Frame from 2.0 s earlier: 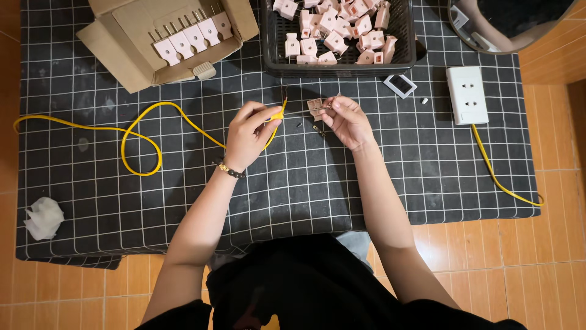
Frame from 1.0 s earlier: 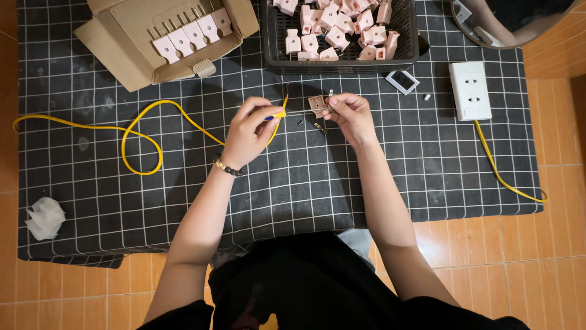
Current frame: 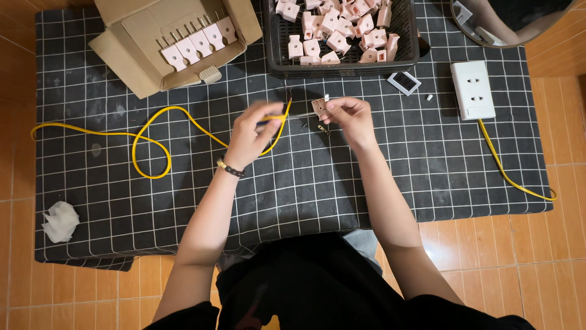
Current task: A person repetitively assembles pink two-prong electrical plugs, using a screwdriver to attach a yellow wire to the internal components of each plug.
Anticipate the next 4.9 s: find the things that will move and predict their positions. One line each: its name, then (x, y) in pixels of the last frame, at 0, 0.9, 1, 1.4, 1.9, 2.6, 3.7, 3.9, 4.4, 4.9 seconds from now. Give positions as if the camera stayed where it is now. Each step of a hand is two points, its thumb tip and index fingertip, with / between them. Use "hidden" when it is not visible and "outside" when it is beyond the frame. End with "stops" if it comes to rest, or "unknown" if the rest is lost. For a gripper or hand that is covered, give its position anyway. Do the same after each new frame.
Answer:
yellow-handled screwdriver: (278, 117) (280, 121) (278, 121) (280, 118) (241, 105) (240, 108) (240, 108) (240, 108) (252, 106) (272, 117)
left hand: (279, 118)/(283, 104) (272, 111)/(279, 116) (281, 116)/(284, 112) (281, 121)/(286, 109) (242, 107)/(240, 100) (296, 130)/(305, 111) (300, 129)/(310, 112) (297, 128)/(304, 109) (244, 104)/(254, 95) (272, 116)/(273, 110)
right hand: (328, 104)/(326, 105) (328, 100)/(327, 101) (327, 99)/(327, 101) (330, 98)/(329, 100) (333, 96)/(332, 95) (334, 97)/(334, 96) (321, 108)/(323, 105) (325, 104)/(326, 102) (335, 99)/(335, 97) (328, 103)/(330, 99)

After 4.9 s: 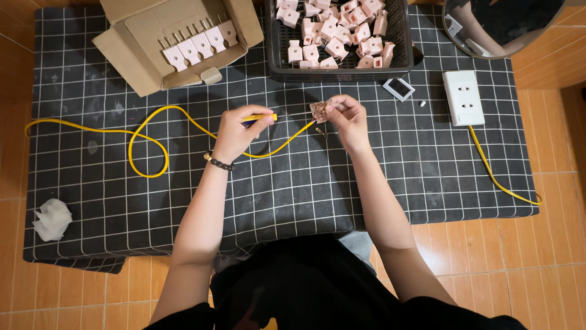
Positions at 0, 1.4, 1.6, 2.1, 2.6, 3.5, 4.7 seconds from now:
yellow-handled screwdriver: (272, 117) (273, 119) (272, 119) (272, 122) (274, 118) (291, 135) (289, 133)
metal plug prong: (328, 107) (322, 112) (321, 112) (321, 111) (323, 111) (333, 105) (325, 93)
left hand: (272, 117)/(273, 111) (274, 119)/(272, 115) (273, 118)/(275, 115) (266, 115)/(268, 108) (274, 121)/(280, 112) (297, 140)/(296, 129) (295, 131)/(294, 126)
right hand: (326, 106)/(328, 103) (321, 111)/(324, 108) (321, 112)/(323, 109) (321, 111)/(323, 108) (323, 110)/(325, 107) (333, 101)/(334, 99) (317, 135)/(317, 131)

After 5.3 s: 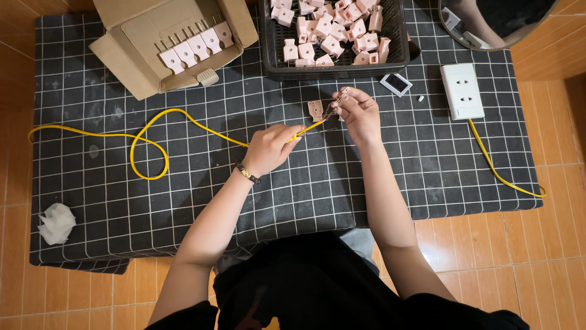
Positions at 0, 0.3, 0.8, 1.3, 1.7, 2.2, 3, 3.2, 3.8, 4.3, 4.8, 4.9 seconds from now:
yellow-handled screwdriver: (294, 138) (297, 139) (294, 138) (293, 134) (294, 134) (296, 132) hidden hidden hidden hidden (279, 123) (286, 125)
metal plug prong: (331, 107) (333, 118) (331, 111) (331, 94) (330, 110) (328, 116) (331, 138) (331, 132) (332, 142) (337, 129) (341, 119) (342, 119)
metal plug prong: (342, 94) (340, 105) (341, 106) (340, 103) (341, 107) (328, 112) (320, 117) (322, 118) (320, 121) (319, 116) (326, 108) (328, 108)
left hand: (298, 137)/(302, 129) (297, 138)/(307, 130) (293, 136)/(303, 128) (293, 133)/(302, 120) (297, 135)/(306, 116) (293, 135)/(306, 118) (304, 144)/(320, 134) (299, 138)/(315, 129) (299, 139)/(316, 133) (299, 138)/(313, 126) (275, 127)/(286, 114) (281, 128)/(289, 117)
right hand: (342, 95)/(341, 89) (344, 98)/(341, 92) (345, 98)/(338, 96) (346, 97)/(340, 91) (349, 100)/(339, 98) (335, 105)/(326, 105) (323, 112)/(322, 106) (325, 111)/(324, 105) (324, 117)/(319, 112) (321, 112)/(316, 108) (331, 102)/(326, 97) (332, 101)/(327, 96)

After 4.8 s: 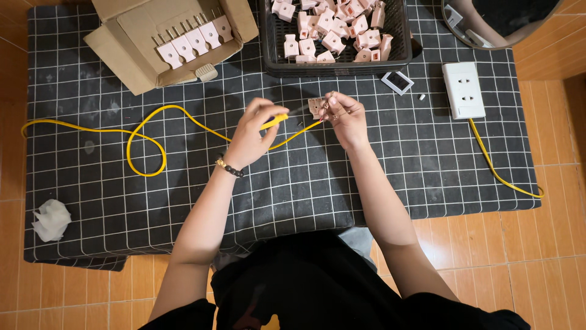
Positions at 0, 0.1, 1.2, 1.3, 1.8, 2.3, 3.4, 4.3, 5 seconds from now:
yellow-handled screwdriver: (278, 119) (285, 121) (277, 117) (277, 117) (276, 119) (277, 115) (278, 117) (253, 111) (253, 111)
metal plug prong: (341, 116) (342, 116) (338, 115) (339, 115) hidden hidden (336, 115) (332, 111) (327, 88)
metal plug prong: (326, 105) (328, 104) (327, 103) (327, 102) (323, 106) (321, 107) (321, 105) (327, 102) (317, 85)
left hand: (274, 124)/(285, 111) (280, 124)/(288, 113) (274, 117)/(280, 112) (273, 117)/(279, 112) (270, 115)/(276, 112) (276, 118)/(279, 116) (275, 117)/(282, 110) (299, 135)/(302, 130) (295, 131)/(298, 123)
right hand: (331, 98)/(326, 93) (332, 98)/(327, 92) (329, 99)/(326, 94) (330, 99)/(327, 94) (325, 102)/(323, 97) (322, 103)/(320, 98) (319, 102)/(318, 97) (330, 96)/(330, 93) (332, 103)/(339, 97)

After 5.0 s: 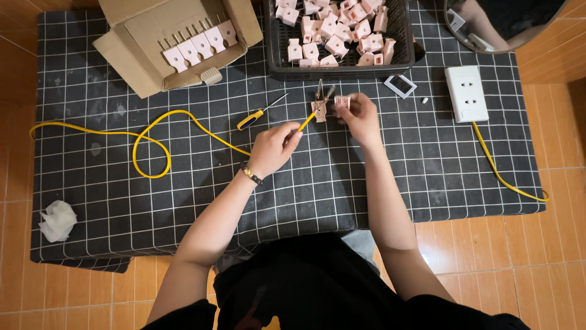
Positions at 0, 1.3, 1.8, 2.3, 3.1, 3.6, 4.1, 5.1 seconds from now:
pink plug casing half (base): (342, 104) (323, 102) (321, 110) (329, 106) (305, 132) (301, 142) (302, 142) (305, 128)
metal plug prong: (331, 92) (331, 94) (332, 99) (342, 95) (306, 117) (303, 128) (300, 127) (310, 117)
metal plug prong: (320, 89) (319, 94) (321, 99) (335, 93) (298, 121) (296, 133) (293, 131) (304, 117)
left hand: (298, 134)/(301, 126) (303, 137)/(315, 118) (303, 141)/(317, 123) (306, 144)/(319, 126) (293, 123)/(297, 110) (294, 130)/(299, 123) (294, 125)/(297, 127) (308, 140)/(306, 107)
right hand: (336, 106)/(342, 100) (321, 107)/(318, 92) (326, 104)/(320, 95) (340, 98)/(324, 96) (307, 121)/(292, 129) (302, 128)/(289, 139) (301, 133)/(289, 143) (300, 124)/(291, 123)

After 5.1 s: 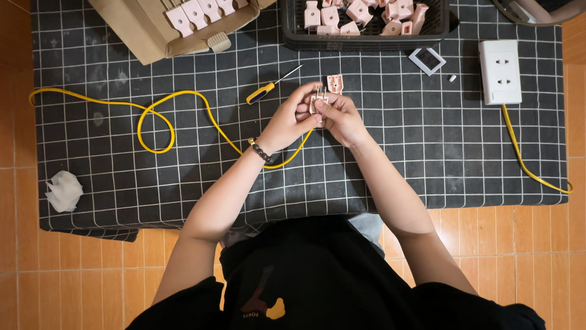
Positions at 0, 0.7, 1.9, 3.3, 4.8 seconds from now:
pink plug casing half (cover): (334, 83) (334, 83) (321, 87) (329, 92) (280, 169)
pink plug casing half (base): (319, 105) (321, 102) (329, 94) (329, 95) (276, 169)
metal plug prong: (324, 93) (327, 88) (335, 81) hidden hidden
metal plug prong: (318, 93) (321, 88) (327, 81) hidden hidden
left hand: (321, 118)/(321, 81) (300, 87)/(306, 69) (318, 91)/(317, 82) (324, 104)/(331, 94) (317, 111)/(320, 92)
right hand: (314, 100)/(303, 98) (318, 94)/(308, 95) (326, 90)/(316, 89) (323, 103)/(316, 82) (281, 183)/(270, 175)

